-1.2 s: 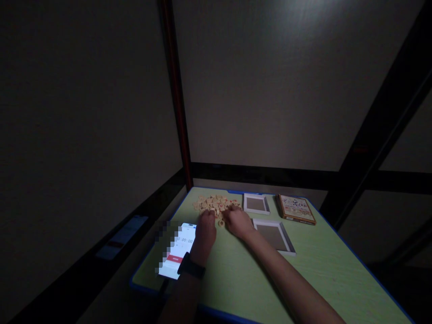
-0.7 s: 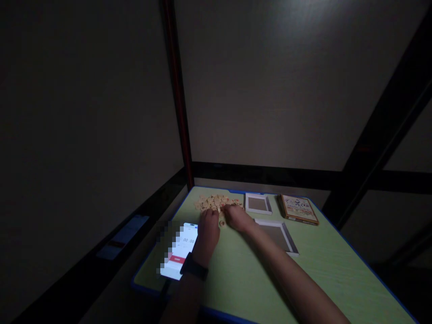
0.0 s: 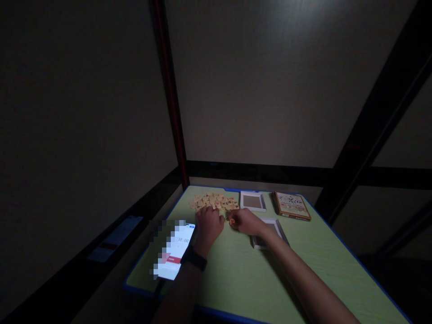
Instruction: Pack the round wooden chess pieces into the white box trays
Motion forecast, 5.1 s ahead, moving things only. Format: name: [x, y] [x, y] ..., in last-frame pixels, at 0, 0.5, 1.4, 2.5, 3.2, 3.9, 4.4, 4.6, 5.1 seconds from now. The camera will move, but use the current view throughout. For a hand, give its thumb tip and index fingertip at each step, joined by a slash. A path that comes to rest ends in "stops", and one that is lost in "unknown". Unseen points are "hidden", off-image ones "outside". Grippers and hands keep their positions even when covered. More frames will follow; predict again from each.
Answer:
left hand: [221, 216]/[218, 214] [217, 210]/[218, 212] [213, 225]/[219, 218] [199, 213]/[200, 217] [200, 215]/[203, 216] [190, 240]/[193, 224] [189, 242]/[193, 225] [199, 226]/[202, 217] [203, 214]/[206, 212]
right hand: [236, 224]/[229, 223] [227, 220]/[227, 221] [228, 224]/[221, 218] [209, 211]/[207, 211] [217, 227]/[208, 228] [211, 228]/[211, 227] [218, 211]/[216, 212] stops

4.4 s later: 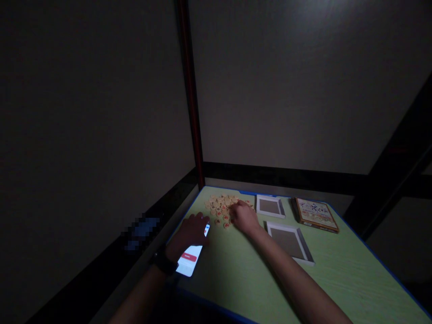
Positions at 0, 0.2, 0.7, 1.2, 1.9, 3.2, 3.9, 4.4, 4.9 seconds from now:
left hand: [204, 241]/[208, 225] [214, 227]/[217, 218] [218, 215]/[221, 213] [224, 211]/[224, 213] [228, 208]/[228, 212] [241, 231]/[240, 234] stops
right hand: [233, 214]/[231, 214] [231, 213]/[230, 213] [234, 216]/[228, 215] [240, 213]/[232, 212] [245, 213]/[242, 213] [241, 211]/[240, 213] [236, 213]/[235, 212] [241, 215]/[234, 215] [230, 211]/[228, 209]

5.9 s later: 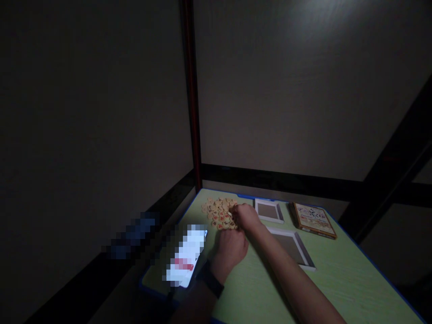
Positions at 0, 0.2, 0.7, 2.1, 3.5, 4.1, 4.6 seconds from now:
left hand: [242, 238]/[240, 241] [242, 239]/[240, 241] [243, 239]/[241, 242] [205, 217]/[209, 219] [243, 240]/[240, 238] [240, 236]/[240, 236] [241, 239]/[244, 237]
right hand: [237, 215]/[234, 218] [235, 212]/[234, 217] [234, 215]/[230, 217] [246, 218]/[239, 218] [249, 215]/[245, 215] [248, 220]/[247, 224] [226, 212]/[221, 207]

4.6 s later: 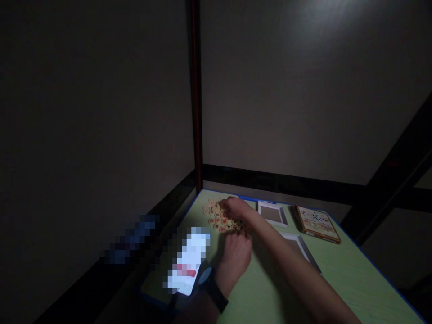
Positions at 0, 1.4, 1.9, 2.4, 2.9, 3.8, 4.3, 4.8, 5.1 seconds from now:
round wooden chess piece: hidden [239, 218] [237, 215] [213, 206] hidden hidden hidden hidden hidden
left hand: [243, 243]/[246, 240] [240, 221]/[240, 214] [236, 219]/[239, 209] [213, 209]/[216, 207] unknown
right hand: [228, 214]/[222, 209] [239, 216]/[237, 212] [245, 210]/[241, 206] [245, 212]/[242, 213] [248, 217]/[245, 213] [259, 218]/[252, 219] [258, 221]/[253, 223] [242, 212]/[234, 209] [249, 210]/[242, 208]

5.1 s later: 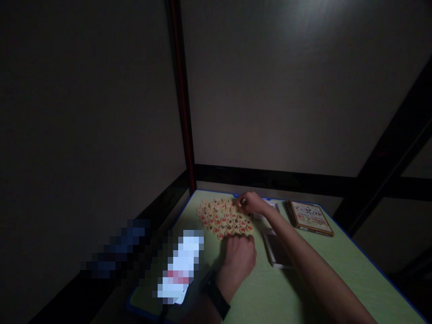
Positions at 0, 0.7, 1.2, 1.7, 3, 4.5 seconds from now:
round wooden chess piece: [243, 202] [240, 211] hidden hidden hidden hidden
right hand: [244, 209]/[236, 207] [249, 218]/[244, 218] [238, 210]/[233, 211] [242, 209]/[233, 208] unknown

